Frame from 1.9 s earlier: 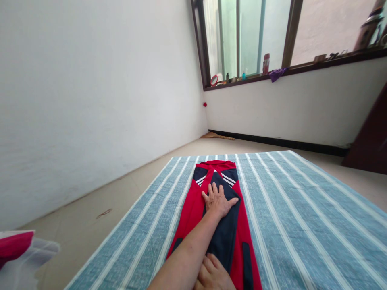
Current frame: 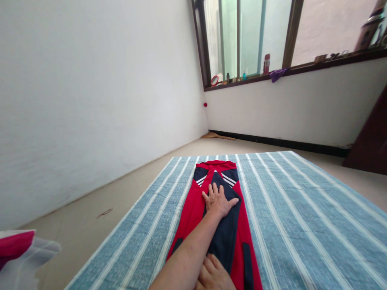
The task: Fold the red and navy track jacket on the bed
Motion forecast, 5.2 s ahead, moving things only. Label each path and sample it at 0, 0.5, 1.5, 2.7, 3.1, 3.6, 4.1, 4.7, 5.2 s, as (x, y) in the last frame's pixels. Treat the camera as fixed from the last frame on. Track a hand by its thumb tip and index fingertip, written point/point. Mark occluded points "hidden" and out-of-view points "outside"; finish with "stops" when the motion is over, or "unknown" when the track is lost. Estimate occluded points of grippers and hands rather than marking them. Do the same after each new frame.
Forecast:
right hand: (184, 281)/(186, 275) (184, 283)/(186, 276) (183, 284)/(180, 269) (183, 284)/(182, 272) (182, 284)/(184, 274) (183, 284)/(180, 271) (183, 285)/(181, 271) (184, 285)/(181, 270) (179, 287)/(180, 270)

